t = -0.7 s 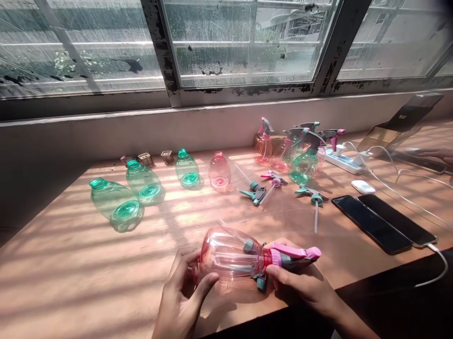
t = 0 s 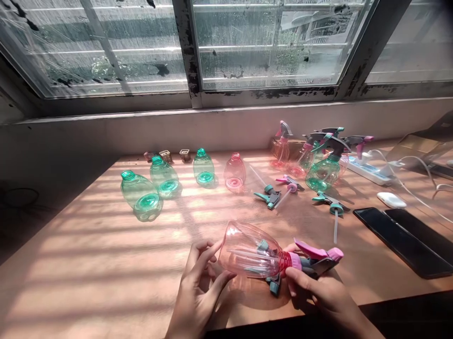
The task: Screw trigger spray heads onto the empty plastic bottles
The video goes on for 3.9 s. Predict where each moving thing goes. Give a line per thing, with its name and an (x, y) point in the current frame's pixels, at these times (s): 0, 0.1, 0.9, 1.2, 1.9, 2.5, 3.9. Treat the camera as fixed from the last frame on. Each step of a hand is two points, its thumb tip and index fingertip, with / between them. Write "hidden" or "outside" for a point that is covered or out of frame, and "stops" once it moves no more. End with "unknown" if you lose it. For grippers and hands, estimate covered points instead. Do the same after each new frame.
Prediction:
pink and grey trigger spray head: (316, 259) (316, 258) (315, 265) (314, 271) (315, 273) (317, 269) (316, 286)
right hand: (283, 266)/(291, 287) (283, 265)/(291, 289) (283, 270)/(282, 268) (284, 272)/(281, 265) (283, 273)/(282, 263) (285, 269)/(283, 267) (276, 275)/(281, 266)

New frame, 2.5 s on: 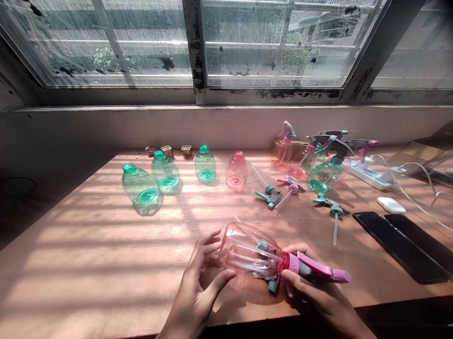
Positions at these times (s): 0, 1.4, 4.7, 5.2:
pink and grey trigger spray head: (317, 269) (315, 286) hidden (329, 272)
right hand: (284, 268)/(282, 266) (275, 274)/(280, 265) unknown

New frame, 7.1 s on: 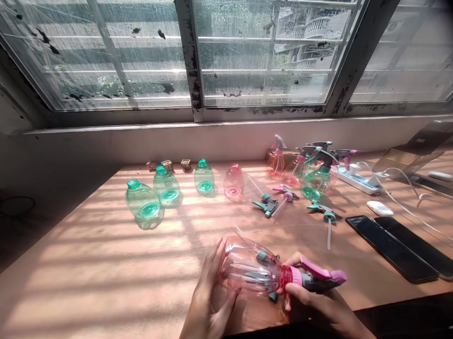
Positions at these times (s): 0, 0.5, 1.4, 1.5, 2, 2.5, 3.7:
left hand: (238, 286)/(224, 244) (239, 289)/(216, 244) (241, 285)/(218, 242) (245, 289)/(219, 242) (245, 285)/(223, 239) (243, 288)/(221, 237) (248, 291)/(228, 241)
right hand: (286, 283)/(281, 281) (285, 285)/(281, 277) (284, 280)/(283, 270) (285, 280)/(285, 271) (291, 284)/(289, 288) (295, 285)/(284, 283) (292, 276)/(285, 272)

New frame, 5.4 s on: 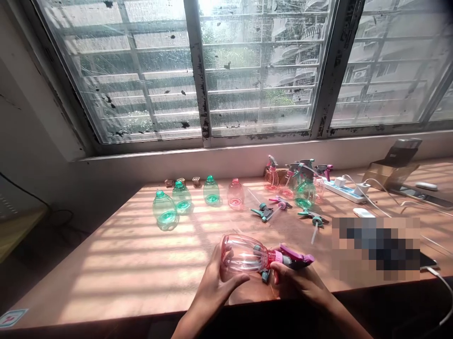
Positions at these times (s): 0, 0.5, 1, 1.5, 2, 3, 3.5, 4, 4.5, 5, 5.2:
left hand: (245, 272)/(228, 235) (242, 268)/(227, 234) (242, 269)/(228, 234) (244, 271)/(227, 234) (244, 272)/(230, 234) (240, 266)/(228, 233) (240, 265)/(227, 233) (241, 267)/(228, 234) (241, 268)/(228, 234) (240, 264)/(229, 236) (239, 262)/(231, 237)

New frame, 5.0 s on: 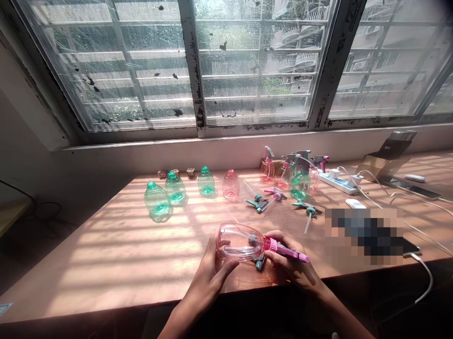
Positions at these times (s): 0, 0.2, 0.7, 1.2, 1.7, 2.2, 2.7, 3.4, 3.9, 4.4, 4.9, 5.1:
left hand: (234, 255)/(223, 227) (232, 254)/(225, 229) (235, 257)/(222, 226) (235, 257)/(222, 225) (235, 261)/(220, 226) (235, 260)/(221, 226) (235, 260)/(221, 226) (222, 248)/(226, 242) (231, 253)/(226, 240) (230, 252)/(227, 235) (226, 249)/(226, 239) (224, 247)/(223, 240)
right hand: (265, 251)/(265, 243) (263, 253)/(265, 242) (267, 247)/(267, 246) (267, 248)/(269, 252) (266, 249)/(266, 251) (266, 250)/(269, 257) (268, 245)/(273, 257) (269, 243)/(270, 250) (269, 243)/(269, 248) (270, 243)/(274, 255) (266, 246)/(267, 248) (265, 250)/(264, 246)

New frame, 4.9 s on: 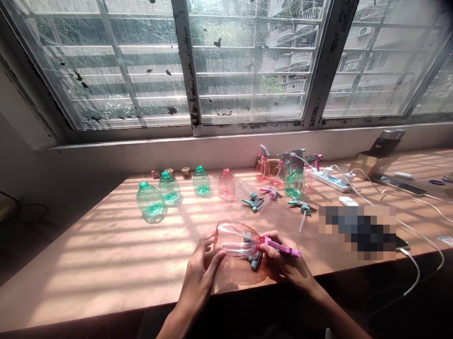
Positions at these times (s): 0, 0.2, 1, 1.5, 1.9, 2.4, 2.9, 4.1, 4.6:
pink and grey trigger spray head: (282, 248) (280, 249) (283, 243) (278, 253) (286, 242) (287, 241) (287, 244) (280, 252) (280, 257)
left hand: (221, 249)/(220, 240) (219, 247)/(218, 240) (223, 251)/(219, 237) (217, 245)/(216, 236) (223, 252)/(218, 234) (225, 253)/(222, 237) (227, 257)/(219, 239) (217, 250)/(218, 236) (218, 253)/(211, 231)
right hand: (260, 246)/(262, 247) (259, 249)/(259, 246) (263, 241)/(263, 244) (261, 255)/(258, 240) (265, 241)/(264, 248) (267, 242)/(263, 248) (266, 244)/(265, 254) (258, 257)/(257, 245) (258, 260)/(256, 248)

